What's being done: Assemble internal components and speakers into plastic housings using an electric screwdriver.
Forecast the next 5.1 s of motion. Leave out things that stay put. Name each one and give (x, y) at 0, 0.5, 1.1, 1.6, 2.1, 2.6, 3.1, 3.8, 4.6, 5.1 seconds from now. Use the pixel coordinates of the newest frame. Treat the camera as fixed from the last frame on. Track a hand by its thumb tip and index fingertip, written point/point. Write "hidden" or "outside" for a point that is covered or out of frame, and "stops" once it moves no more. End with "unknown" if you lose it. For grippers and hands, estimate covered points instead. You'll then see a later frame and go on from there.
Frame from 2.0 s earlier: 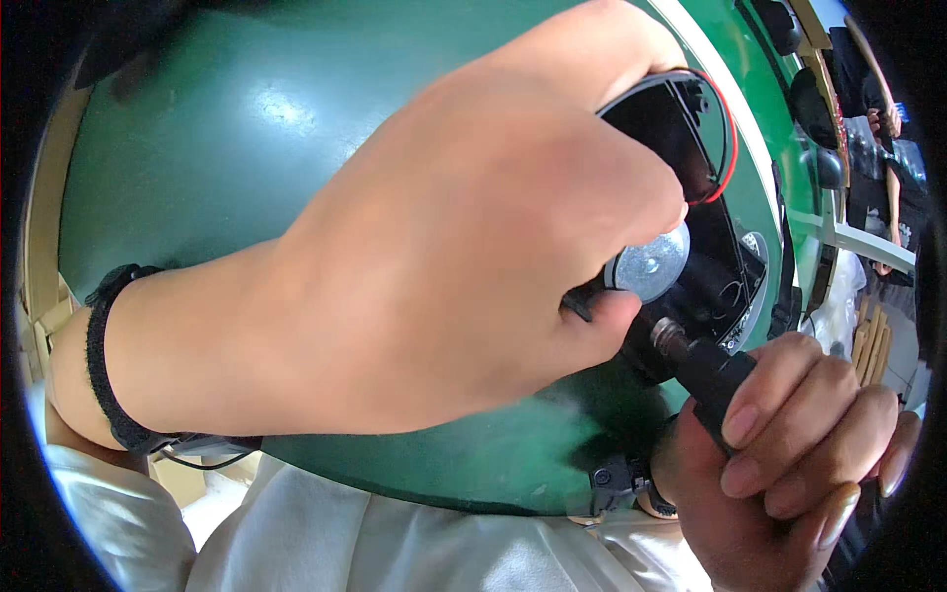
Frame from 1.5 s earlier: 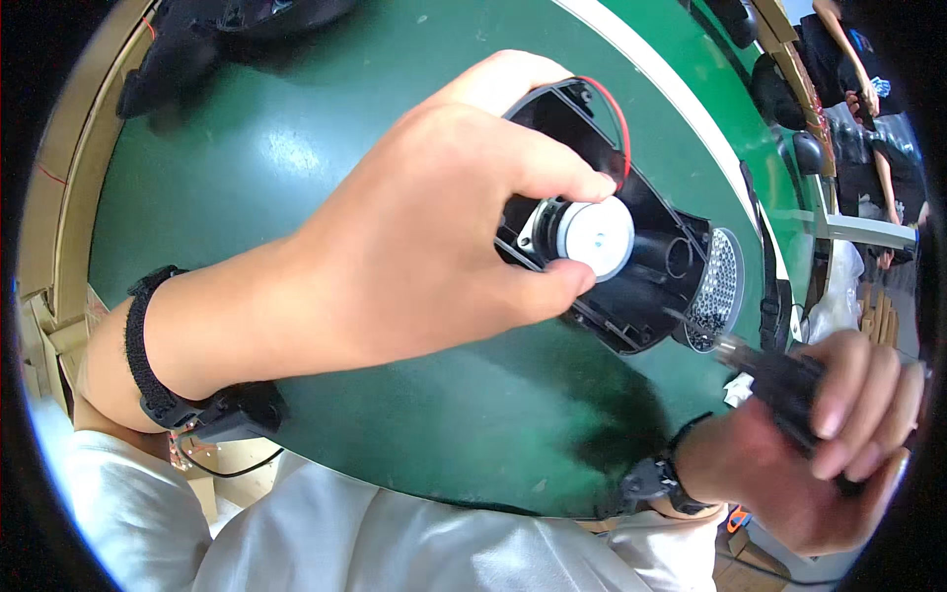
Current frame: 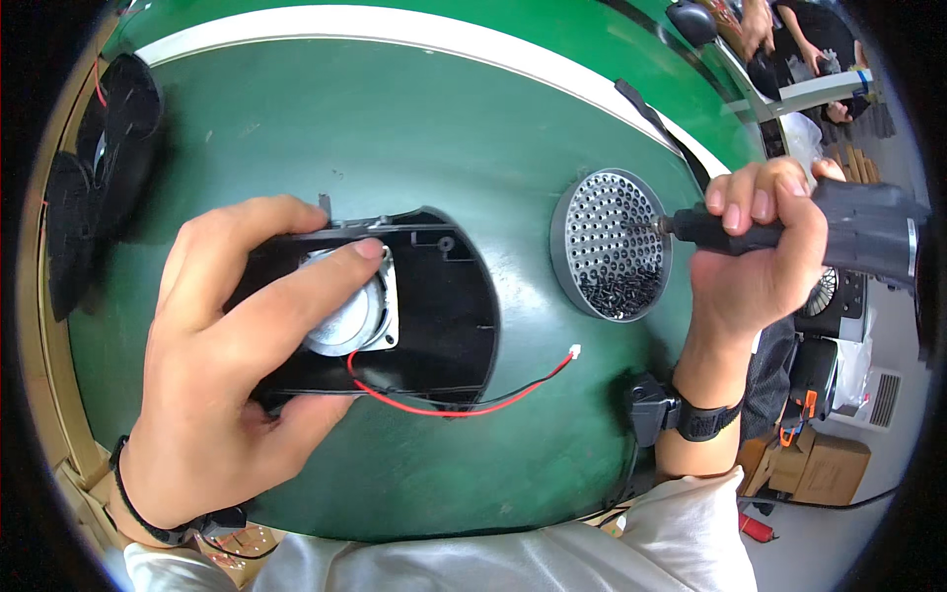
electric screwdriver: (806, 231) (793, 423) (604, 444) (522, 509) (807, 578) hidden hidden hidden hidden hidden
black plastic housing with speaker: (370, 311) (368, 317) (339, 305) (350, 324) (324, 353) (279, 466) (178, 15) outside stops
black plastic housing with speaker: hidden (745, 83) (745, 83) (745, 83) (745, 83) (745, 83) (745, 83) (745, 83) (745, 83) (729, 57)
left hand: (333, 393)/(337, 256) (355, 375)/(420, 273) (356, 326)/(390, 278) (384, 347)/(413, 288) (366, 362)/(411, 266) (366, 362)/(404, 238) (267, 225)/(211, 110) (277, 242)/(286, 198) (264, 245)/(278, 212) (279, 253)/(294, 220)

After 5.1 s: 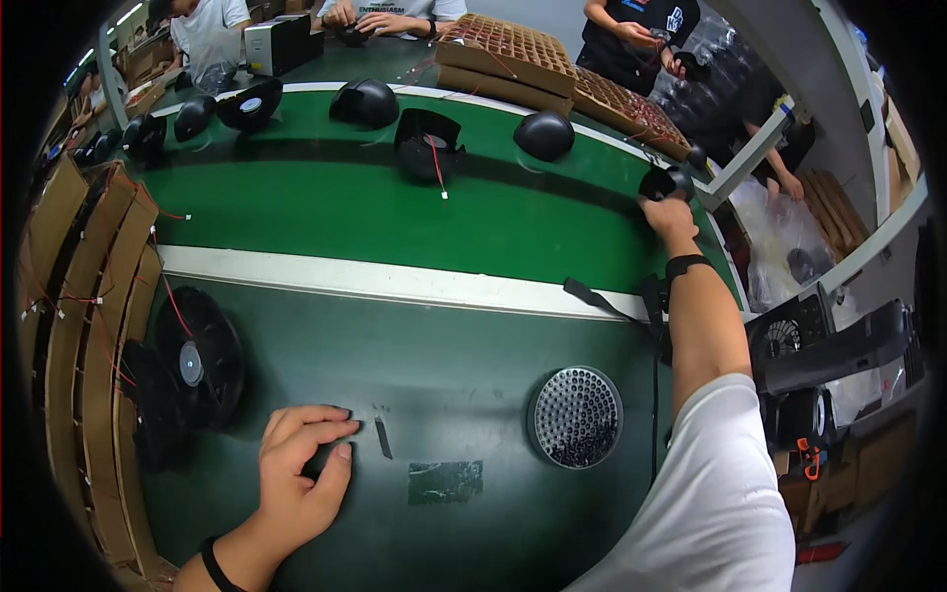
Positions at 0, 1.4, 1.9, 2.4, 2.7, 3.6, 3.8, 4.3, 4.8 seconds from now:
electric screwdriver: (836, 349) hidden hidden hidden (767, 486) (684, 381) (684, 376) (699, 422) (473, 533)
black plastic housing with speaker: (664, 185) (437, 492) (431, 500) (427, 496) (417, 491) (385, 464) (386, 462) (393, 467) (392, 457)
left hand: (339, 451)/(347, 431) (421, 537)/(417, 502) (420, 548)/(423, 514) (395, 548)/(409, 512) (390, 548)/(404, 506) (380, 525)/(376, 476) (380, 528)/(377, 477) (372, 523)/(377, 474) (358, 511)/(356, 469)
right hand: (636, 197)/(675, 192) (458, 526)/(458, 477) (441, 528)/(443, 481) outside (815, 468)/(828, 424) (694, 357)/(697, 309) (692, 356)/(697, 306) (781, 395)/(776, 373) outside

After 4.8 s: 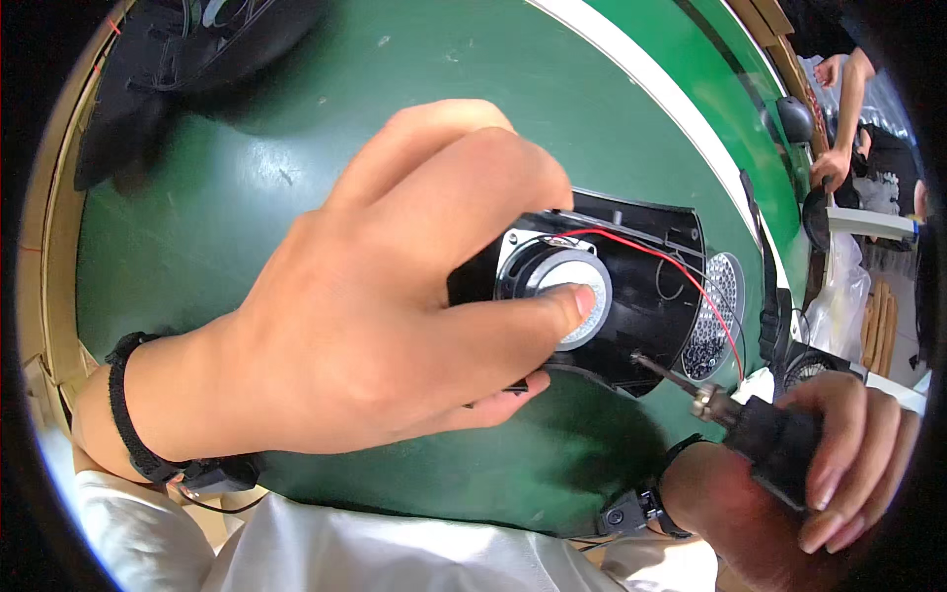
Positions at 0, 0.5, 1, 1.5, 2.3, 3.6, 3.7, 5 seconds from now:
electric screwdriver: (806, 459) (790, 442) (794, 478) (756, 517) (764, 483) (723, 486) (732, 495) (820, 418)
black plastic housing with speaker: (577, 293) (590, 300) (613, 328) (626, 383) (641, 375) (642, 376) (646, 375) (606, 375)
left hand: (490, 364)/(567, 303) (501, 371)/(570, 314) (528, 404)/(593, 348) (615, 436)/(632, 442) (564, 420)/(630, 389) (560, 406)/(640, 384) (564, 413)/(626, 368) (555, 444)/(608, 375)

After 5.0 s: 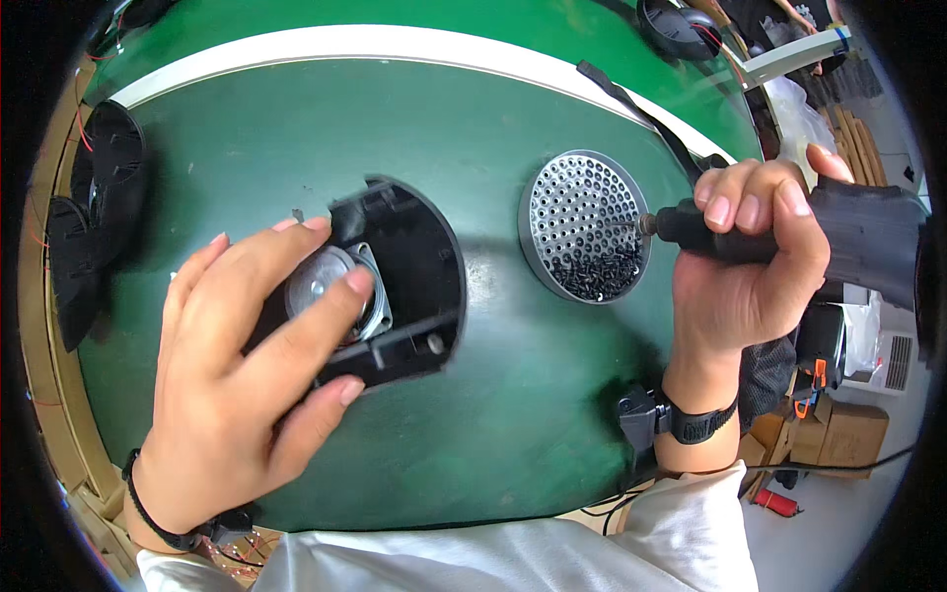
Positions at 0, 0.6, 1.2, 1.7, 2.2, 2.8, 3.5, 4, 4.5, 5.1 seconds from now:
electric screwdriver: (806, 234) (796, 229) hidden hidden (613, 434) (749, 419) (666, 459) (684, 439) (654, 434) (640, 430)
black plastic housing with speaker: (355, 293) (376, 351) (385, 331) (373, 320) (367, 322) (374, 337) (388, 340) (378, 336) stops
left hand: (335, 395)/(339, 289) (346, 402)/(357, 325) (352, 345)/(373, 321) (369, 336)/(381, 315) (364, 334)/(371, 311) (333, 360)/(370, 292) (351, 363)/(380, 324) (332, 352)/(350, 315) (333, 359)/(350, 328) (337, 365)/(349, 335)

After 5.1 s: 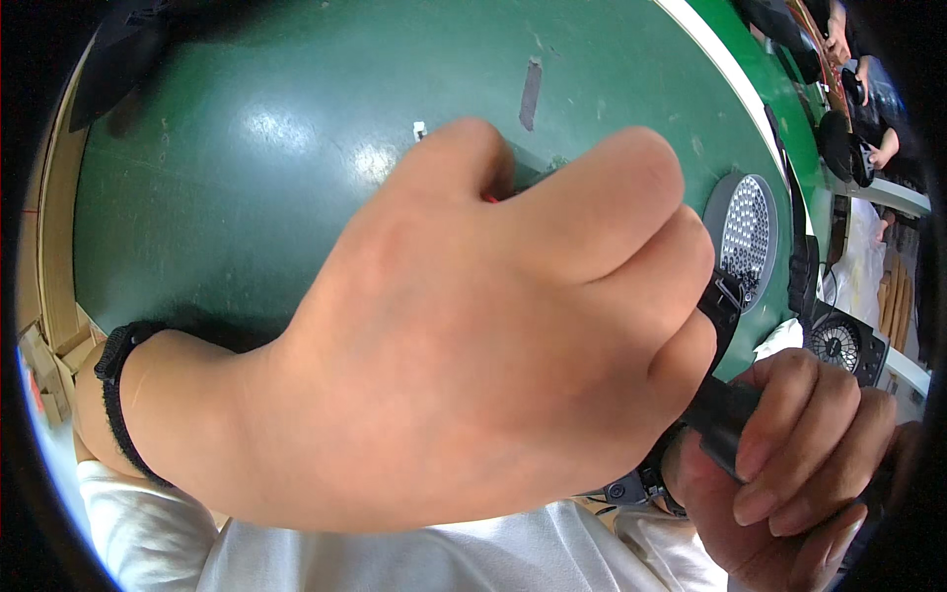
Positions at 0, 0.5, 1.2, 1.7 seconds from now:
electric screwdriver: (777, 451) (770, 463) (885, 446) hidden
black plastic housing with speaker: (651, 318) (644, 324) (585, 270) (583, 77)
left hand: (552, 324)/(614, 307) (576, 316)/(631, 302) (512, 342)/(614, 228) (474, 229)/outside

